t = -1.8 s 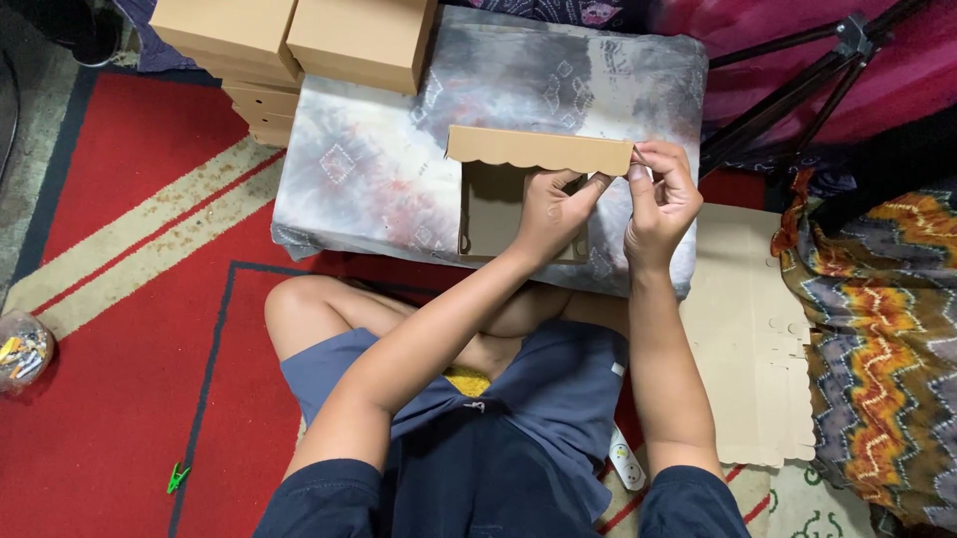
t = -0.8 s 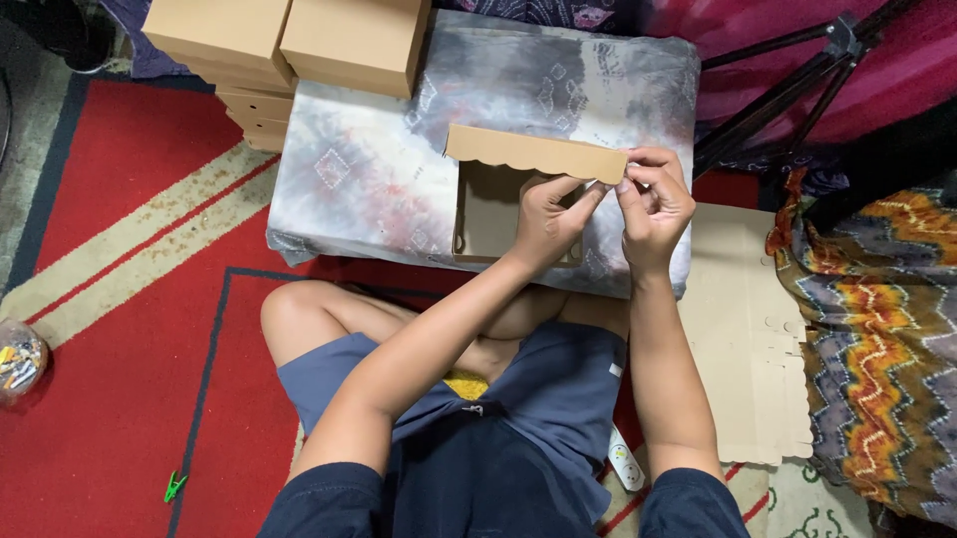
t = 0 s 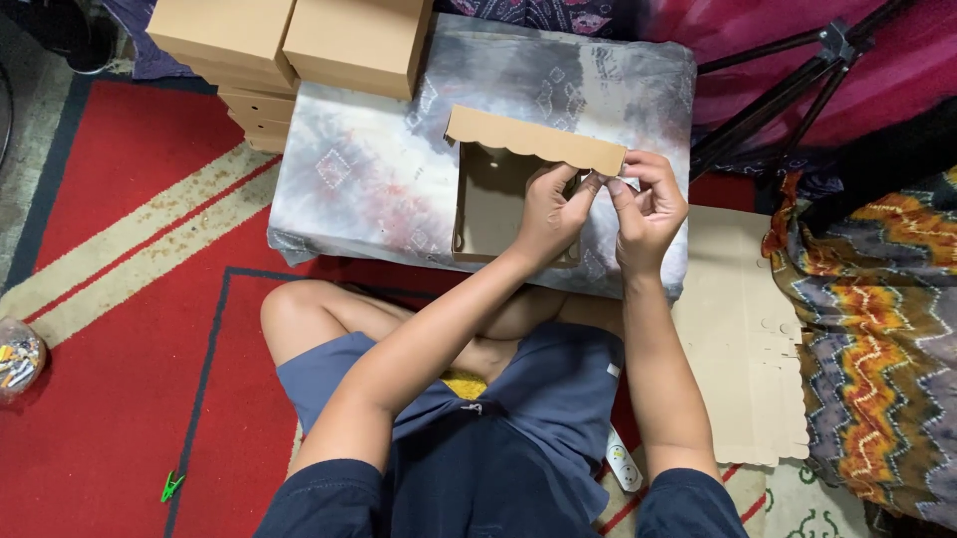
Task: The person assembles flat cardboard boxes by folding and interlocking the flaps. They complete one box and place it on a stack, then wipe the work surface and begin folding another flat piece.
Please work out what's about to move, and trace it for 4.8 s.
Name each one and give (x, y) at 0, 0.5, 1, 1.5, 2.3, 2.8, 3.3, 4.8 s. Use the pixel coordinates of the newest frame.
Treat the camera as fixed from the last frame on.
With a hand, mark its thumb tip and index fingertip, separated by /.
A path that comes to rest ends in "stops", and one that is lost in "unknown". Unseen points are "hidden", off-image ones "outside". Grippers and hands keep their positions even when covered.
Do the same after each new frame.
brown cardboard box: (526, 187) (524, 187) (525, 198) (524, 209) (514, 203) (519, 198) (522, 198) (538, 192)
left hand: (601, 176)/(605, 159) (598, 175)/(594, 156) (469, 212)/(469, 218) (465, 204)/(466, 150) (444, 258)/(446, 225) (448, 260)/(443, 230) (446, 258)/(453, 233) (465, 241)/(465, 223)
right hand: (616, 176)/(625, 173) (617, 176)/(621, 178) (621, 165)/(628, 170) (611, 196)/(620, 173) (574, 270)/(576, 237) (579, 259)/(583, 233) (560, 276)/(571, 245) (532, 263)/(547, 234)

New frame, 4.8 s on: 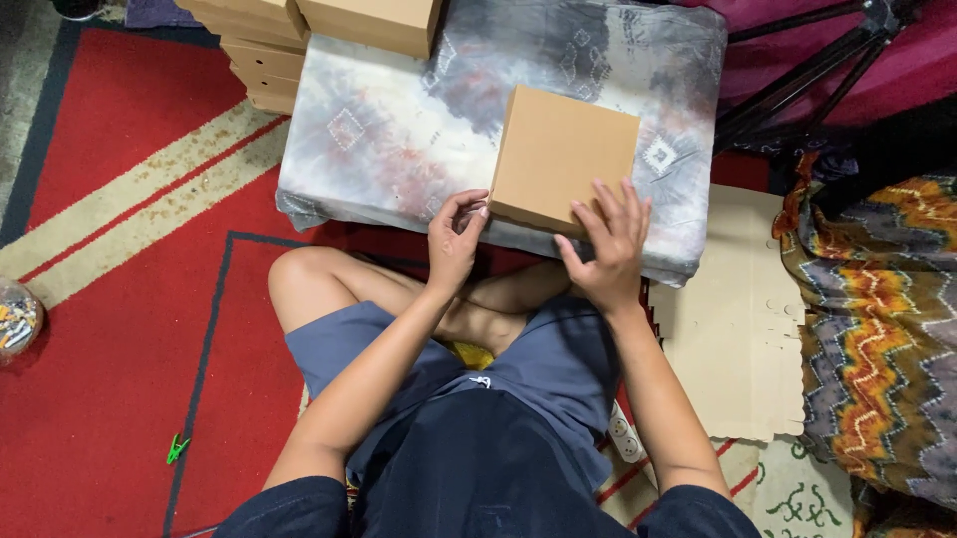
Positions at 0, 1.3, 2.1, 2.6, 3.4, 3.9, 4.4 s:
brown cardboard box: (564, 161) (566, 151) (554, 161) (552, 156) (548, 157) (552, 157) (544, 153)
left hand: (485, 210)/(486, 192) (509, 194)/(507, 169) (507, 156)/(501, 105) (495, 130)/(487, 87) (537, 123)/(538, 82) (490, 155)/(485, 130) (484, 179)/(475, 144)
right hand: (554, 235)/(572, 206) (589, 201)/(592, 169) (601, 175)/(622, 128) (637, 139)/(639, 102) (556, 138)/(576, 91) (617, 171)/(617, 135) (599, 190)/(606, 153)

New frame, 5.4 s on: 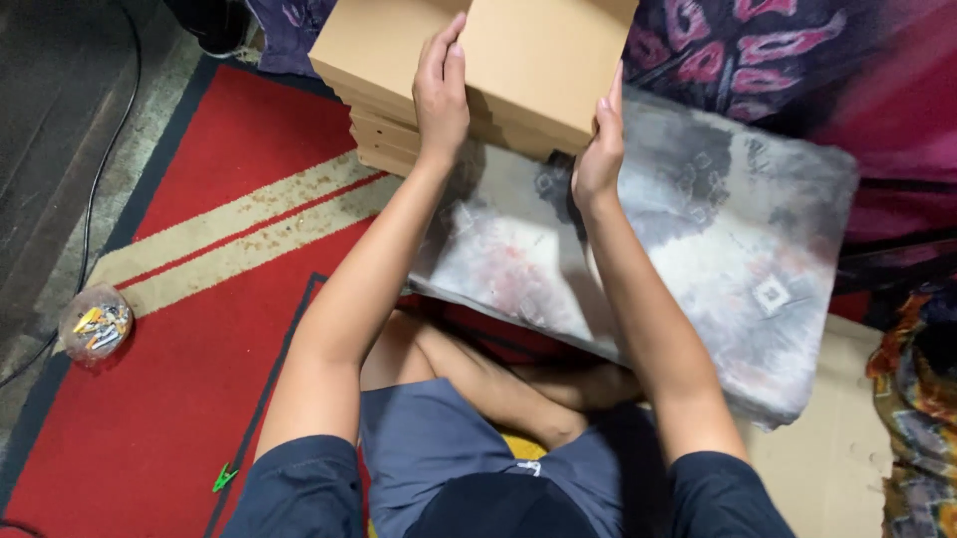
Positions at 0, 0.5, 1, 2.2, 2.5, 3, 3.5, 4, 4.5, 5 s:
brown cardboard box: (541, 63) (518, 58) (509, 94) stops
left hand: (455, 46)/(461, 15) (449, 33)/outside (577, 239)/(572, 189) (602, 283)/(601, 238) (549, 296)/(528, 248) (588, 304)/(567, 252) (523, 260)/(508, 226) (482, 254)/(449, 222) (459, 257)/(431, 225) (508, 220)/(489, 184)
right hand: (605, 101)/(620, 62) (567, 85)/(601, 51) (595, 218)/(630, 183) (615, 281)/(645, 243) (662, 321)/(716, 295) (620, 310)/(643, 273) (696, 313)/(745, 287) (674, 314)/(708, 284) (587, 299)/(603, 259) (587, 299)/(601, 260)

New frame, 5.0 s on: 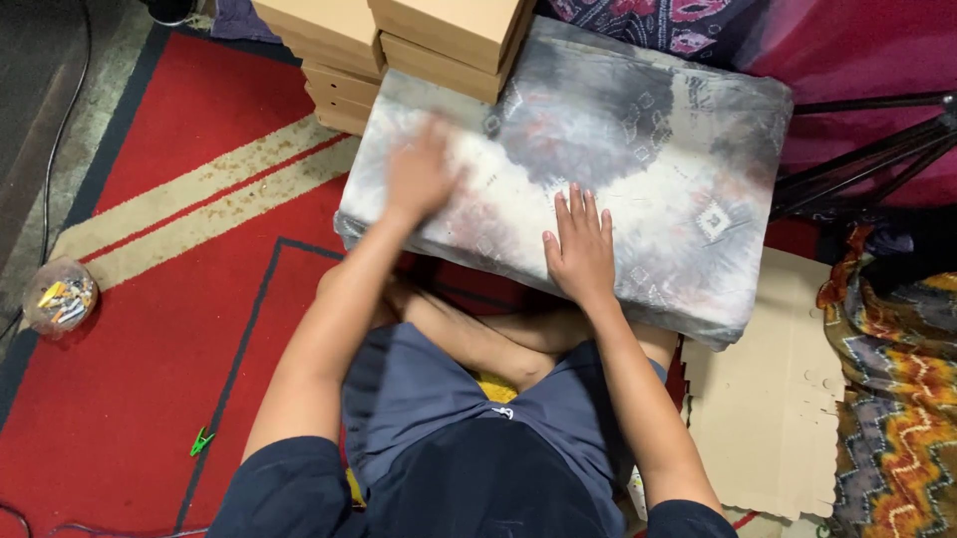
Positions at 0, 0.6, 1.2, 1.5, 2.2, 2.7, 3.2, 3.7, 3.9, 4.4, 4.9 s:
left hand: (467, 163)/(447, 130) (402, 118)/(377, 95) (457, 204)/(441, 162) (478, 217)/(449, 182) (411, 191)/(392, 164) (502, 183)/(484, 141) (508, 191)/(480, 157) (550, 213)/(543, 173) (496, 203)/(477, 163) (517, 215)/(506, 168) (426, 214)/(394, 175)
right hand: (545, 233)/(557, 196) (548, 234)/(561, 193) (564, 249)/(601, 211) (623, 263)/(682, 236) (695, 267)/(747, 251) (660, 223)/(716, 196) (641, 229)/(711, 208) (593, 223)/(640, 194) (669, 247)/(722, 228) (614, 241)/(664, 209) (690, 265)/(749, 251)

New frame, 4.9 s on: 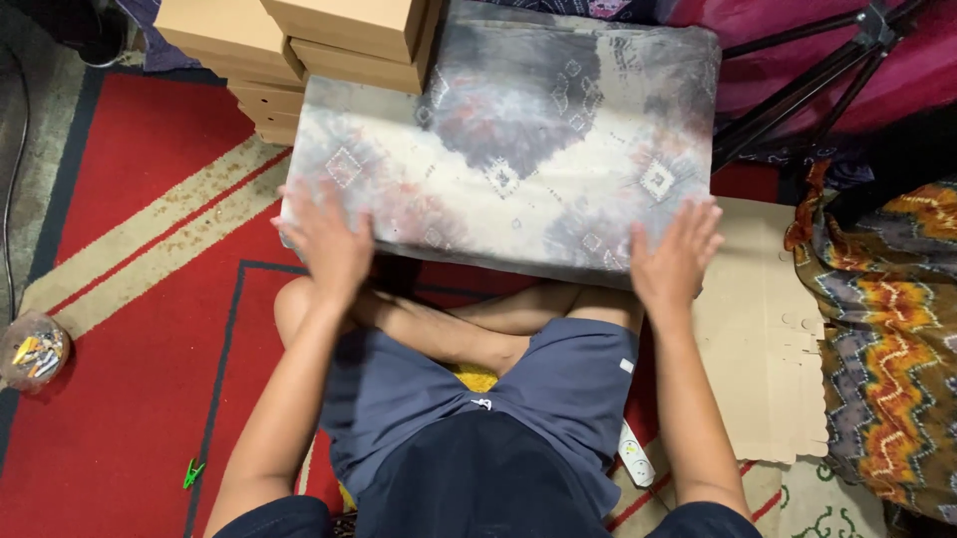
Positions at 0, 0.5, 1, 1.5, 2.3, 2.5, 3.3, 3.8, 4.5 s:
flat die-cut cardboard sheet: (752, 329) (752, 329) (752, 329) (757, 322) (742, 317) (737, 315) (745, 332) (785, 357) (817, 361)
left hand: (367, 214)/(326, 179) (348, 216)/(317, 193) (483, 193)/(460, 163) (586, 262)/(589, 242) (650, 309)/(653, 305) (660, 315)/(659, 316) (682, 303)/(655, 305) (701, 330)/(691, 326) (700, 303)/(694, 318)
right hand: (633, 224)/(689, 201) (648, 236)/(694, 217) (596, 234)/(631, 198) (706, 338)/(717, 332) (768, 340)/(788, 337) (763, 338)/(786, 335) (804, 358)/(810, 356) (859, 379)/(871, 380) (920, 387)/(925, 397)

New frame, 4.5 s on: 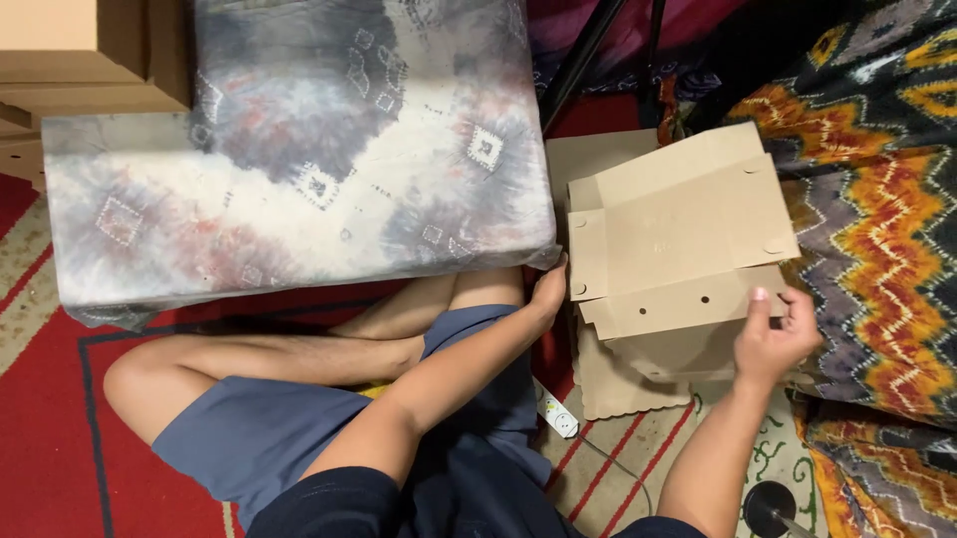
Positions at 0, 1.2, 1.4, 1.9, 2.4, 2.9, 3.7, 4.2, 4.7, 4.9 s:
flat die-cut cardboard sheet: (680, 284) (448, 217) (403, 197) (343, 163) (367, 185) (382, 192) (389, 189) (361, 205) (376, 199) (390, 196)
left hand: (568, 254)/(572, 267) (281, 222)/(275, 211) (207, 233)/(227, 221) (272, 204)/(238, 162) (345, 202)/(325, 159) (376, 188)/(360, 168) (414, 181)/(414, 170) (375, 209)/(378, 196) (375, 207)/(381, 196) (335, 194)/(328, 170)
right hand: (764, 289)/(770, 297) (538, 166)/(549, 150) (457, 129)/(462, 118) (375, 162)/(409, 122) (367, 176)/(401, 133) (365, 196)/(378, 141) (445, 184)/(465, 134) (515, 166)/(527, 139) (553, 129)/(561, 102) (556, 133)/(562, 106)

